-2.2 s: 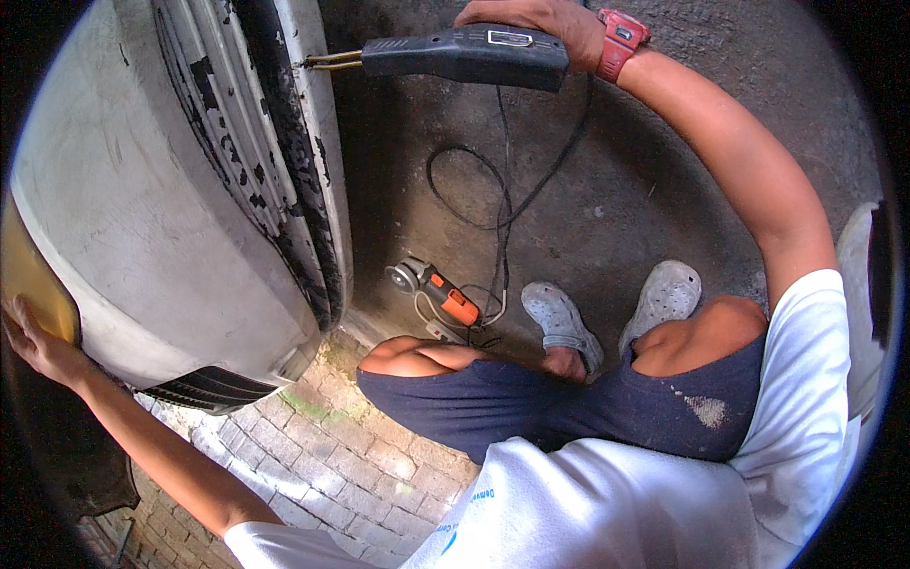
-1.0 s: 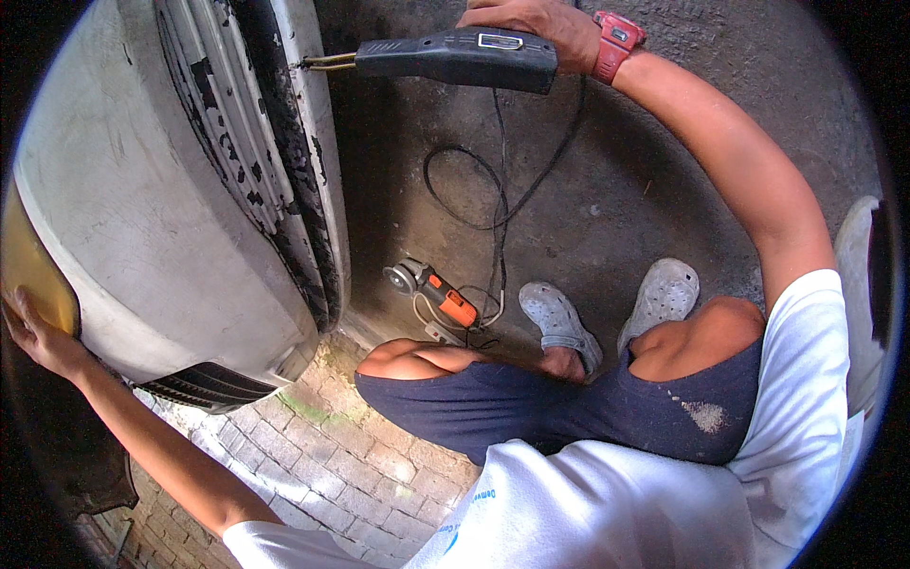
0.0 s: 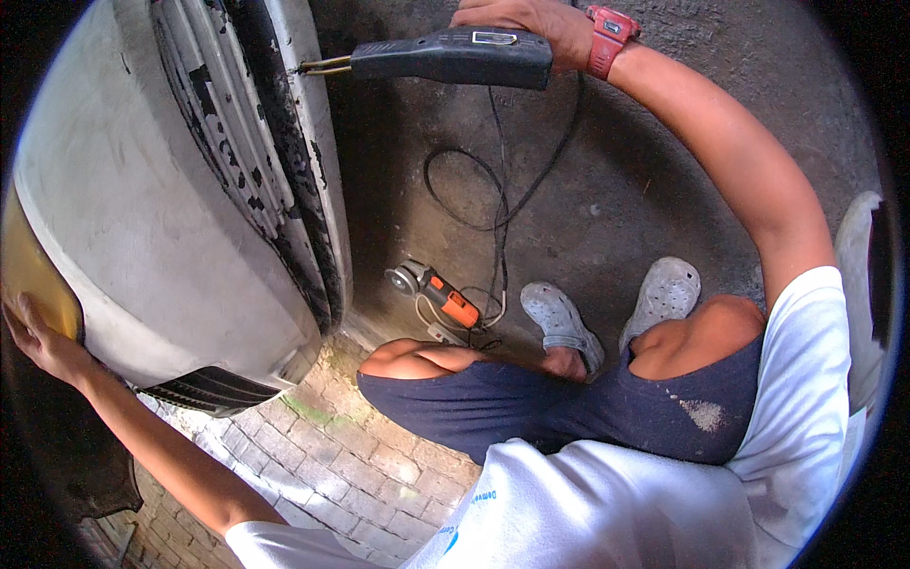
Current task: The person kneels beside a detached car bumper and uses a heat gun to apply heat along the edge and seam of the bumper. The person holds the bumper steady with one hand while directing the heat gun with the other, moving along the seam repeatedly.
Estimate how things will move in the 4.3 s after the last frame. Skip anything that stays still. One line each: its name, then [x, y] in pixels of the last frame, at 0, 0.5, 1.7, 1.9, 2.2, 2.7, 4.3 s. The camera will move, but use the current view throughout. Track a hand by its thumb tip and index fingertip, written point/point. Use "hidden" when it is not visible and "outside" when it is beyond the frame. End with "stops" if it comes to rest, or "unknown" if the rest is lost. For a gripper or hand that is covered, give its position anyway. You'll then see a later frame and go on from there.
right hand: [478, 43]/[468, 37] [479, 46]/[486, 38] [480, 48]/[480, 38] [480, 47]/[478, 38] [481, 48]/[477, 38] [479, 48]/[475, 38] [478, 55]/[446, 39]

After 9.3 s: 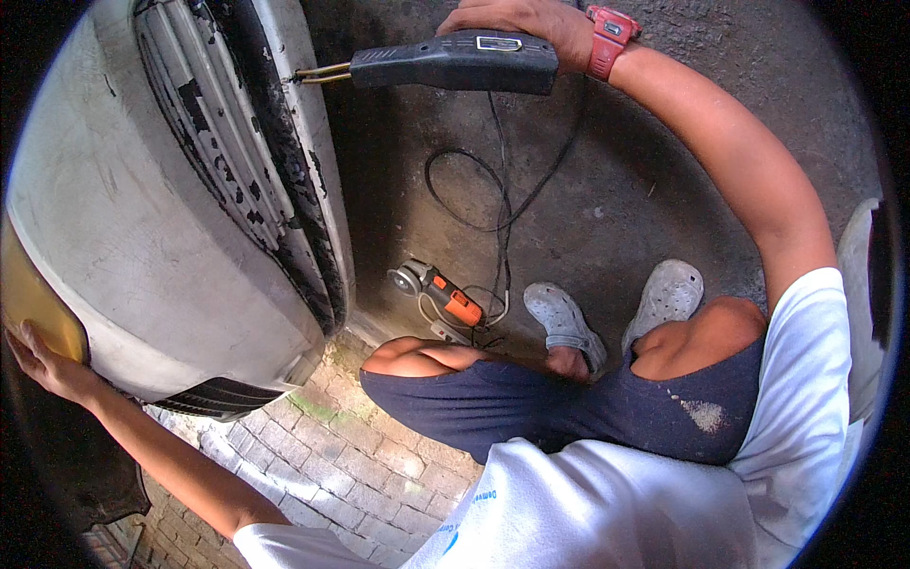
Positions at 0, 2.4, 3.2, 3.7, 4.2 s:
black hot stapler heat gun: [466, 61] [464, 61] [469, 65] [634, 30] [602, 154]
right hand: [476, 49]/[444, 38] [476, 50]/[443, 38] [490, 52]/[458, 38] [573, 30]/[575, 5] outside

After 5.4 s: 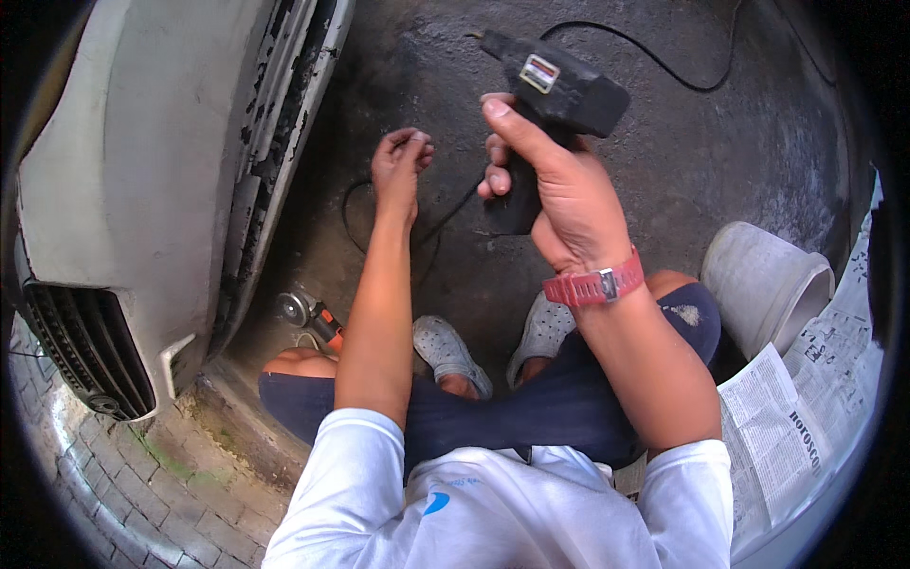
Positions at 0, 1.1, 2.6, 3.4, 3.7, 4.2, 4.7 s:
black hot stapler heat gun: [547, 97] [449, 173] [440, 188] [446, 179] [460, 169] [466, 160] [466, 157]
small metal welding staple: hidden [292, 104] [276, 114] [269, 103] [258, 99] [260, 103] [262, 106]
left hand: [421, 135]/[421, 130] [280, 133]/[280, 116] [261, 130]/[269, 111] [254, 117]/[268, 98] [247, 116]/[258, 97] [255, 118]/[257, 99] [259, 116]/[256, 100]
right hand: [494, 109]/[484, 106] [427, 264]/[434, 154] [425, 291]/[428, 155] [430, 288]/[429, 150] [465, 256]/[433, 157] [494, 231]/[432, 156] [502, 216]/[434, 151]

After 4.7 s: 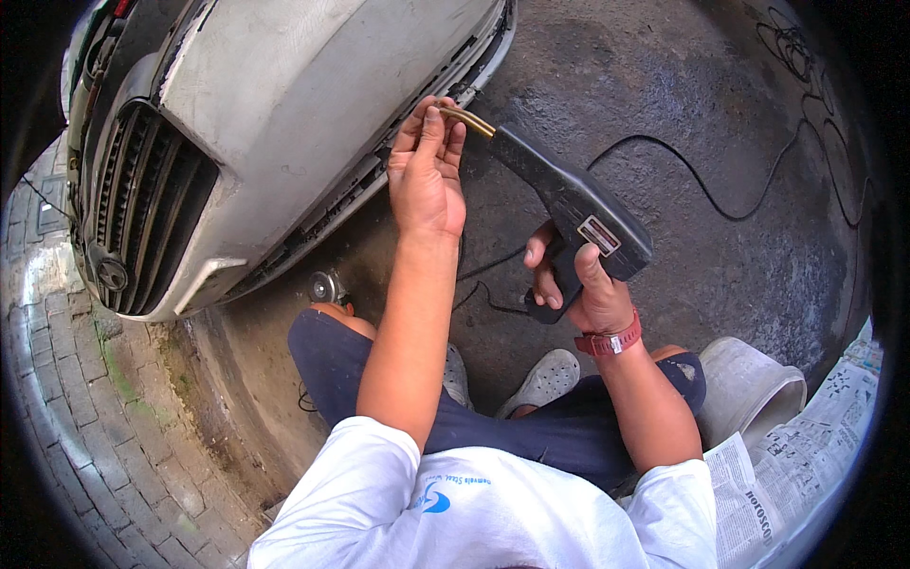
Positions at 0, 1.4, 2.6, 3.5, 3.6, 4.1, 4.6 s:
black hot stapler heat gun: [576, 208] [539, 189] [526, 177] [516, 174] stops
small metal welding staple: [435, 107] [499, 120] [486, 98] [470, 93] stops
left hand: [431, 113]/[430, 99] outside outside outside stops
right hand: [593, 248]/[549, 198] [566, 190]/[518, 183] [535, 175]/[507, 180] [499, 178]/[489, 184] stops

